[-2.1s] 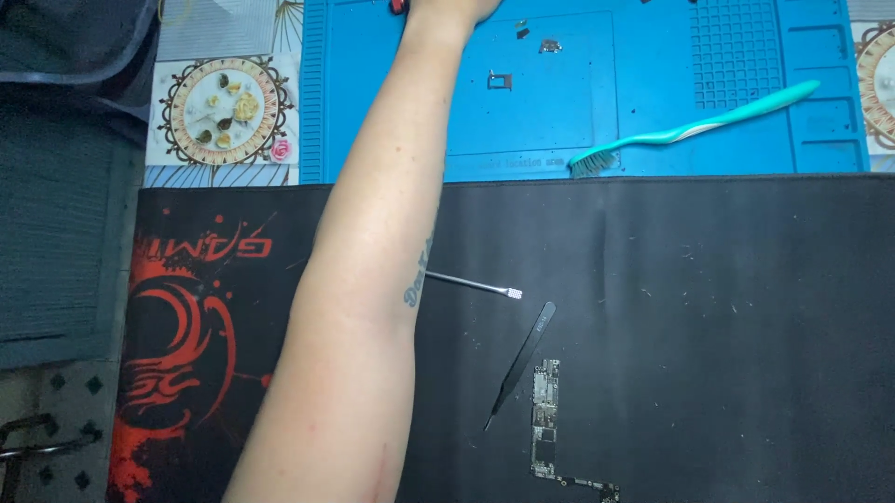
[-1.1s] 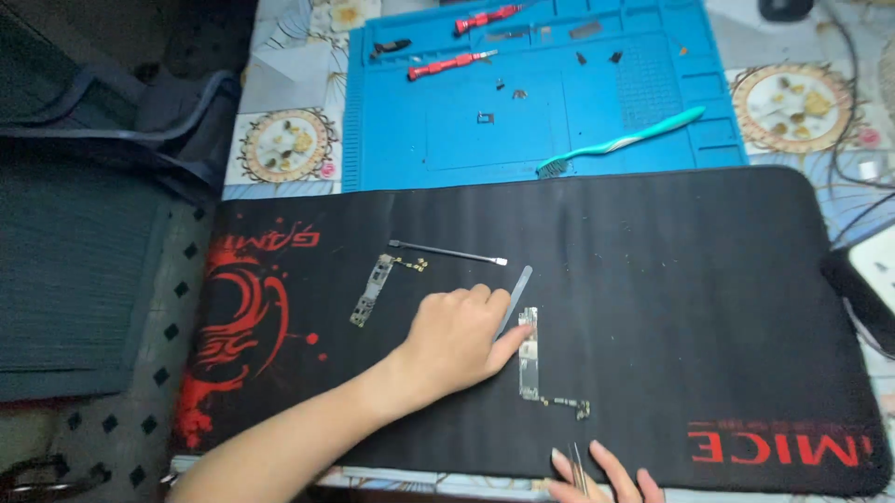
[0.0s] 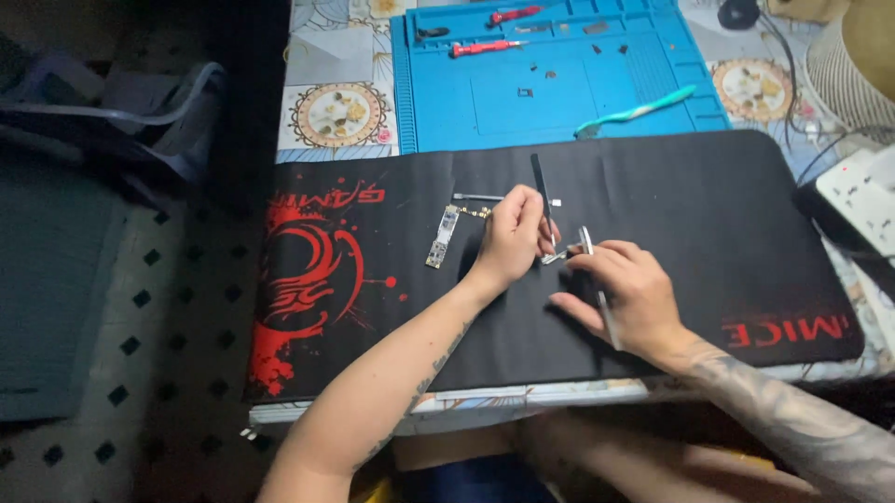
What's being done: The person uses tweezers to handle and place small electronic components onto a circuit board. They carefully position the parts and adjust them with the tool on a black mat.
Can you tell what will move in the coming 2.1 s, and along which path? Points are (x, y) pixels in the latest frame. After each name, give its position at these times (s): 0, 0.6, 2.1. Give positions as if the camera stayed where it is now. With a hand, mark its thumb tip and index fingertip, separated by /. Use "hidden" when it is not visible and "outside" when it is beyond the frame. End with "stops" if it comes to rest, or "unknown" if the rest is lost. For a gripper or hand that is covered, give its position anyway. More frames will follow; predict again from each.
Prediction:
black tweezers: (541, 193) (502, 234) (510, 227)
silver perforated tweezers: (598, 286) (627, 254) (625, 233)
left hand: (537, 196)/(546, 221) (540, 190)/(530, 189) (580, 205)/(541, 176)
right hand: (555, 294)/(567, 266) (589, 246)/(596, 247) (585, 220)/(587, 222)

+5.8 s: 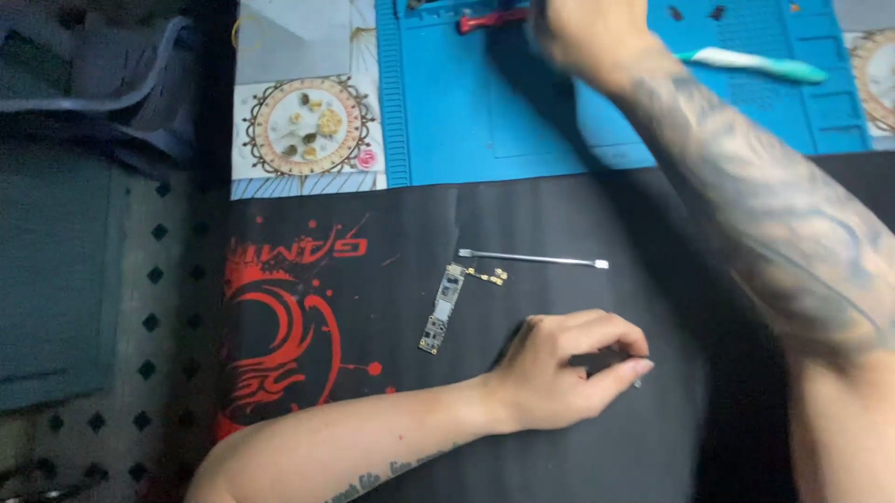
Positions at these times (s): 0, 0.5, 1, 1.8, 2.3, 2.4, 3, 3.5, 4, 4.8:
black tweezers: (594, 361) (596, 351) (597, 359) (615, 375) (602, 372) stops
silver perforated tweezers: hidden hidden hidden (777, 392) (786, 425) (779, 422) (767, 423) (768, 425) (766, 428) (776, 434)
left hand: (642, 360)/(636, 360) (632, 350)/(631, 347) (640, 360)/(633, 360) (658, 376)/(670, 380) (640, 375)/(653, 383) stops

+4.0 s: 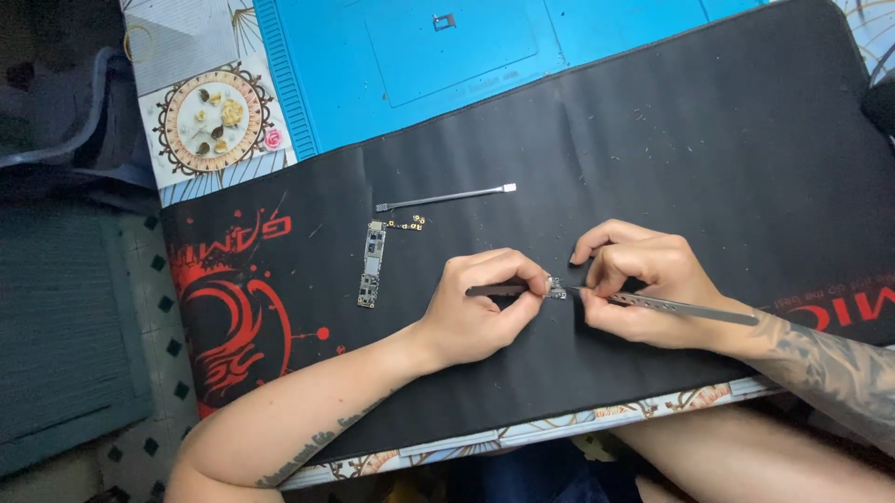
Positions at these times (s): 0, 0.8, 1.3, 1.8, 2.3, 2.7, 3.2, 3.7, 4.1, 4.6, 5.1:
silver perforated tweezers: (661, 305) (670, 308) (662, 318) stops

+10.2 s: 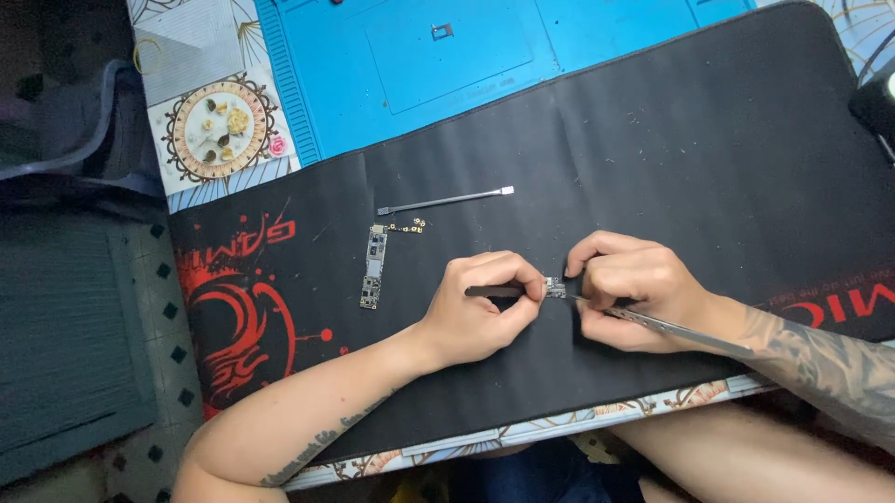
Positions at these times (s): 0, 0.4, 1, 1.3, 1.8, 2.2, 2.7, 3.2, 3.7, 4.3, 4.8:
black tweezers: (498, 292) (498, 292) (498, 291) (499, 295) (474, 332) (524, 354) (501, 292) (503, 292) (510, 297) (497, 291) (501, 290)
silver perforated tweezers: (660, 326) (662, 330) (654, 325) (662, 334) (645, 371) (622, 331) (657, 251) (662, 259) (669, 274) (661, 264) (655, 270)
L-shaped circuit board with silver shields: (552, 288) (554, 288) (553, 288) (555, 293) (541, 327) (565, 336) (572, 323) (565, 320) (566, 320) (566, 308) (565, 308)
left hand: (535, 293)/(538, 299) (535, 293)/(538, 300) (535, 293)/(538, 299) (534, 294)/(538, 301) (519, 316)/(517, 323) (569, 345)/(568, 350) (562, 277)/(553, 287) (555, 281)/(551, 286) (552, 285)/(555, 290) (543, 283)/(540, 290) (542, 285)/(542, 292)
right hand: (577, 298)/(605, 317) (581, 299)/(609, 317) (577, 301)/(604, 317) (575, 306)/(608, 323) (580, 332)/(565, 336) (573, 301)/(559, 309) (578, 237)/(583, 230) (579, 261)/(594, 265) (583, 288)/(603, 290) (581, 287)/(596, 287) (578, 289)/(593, 290)

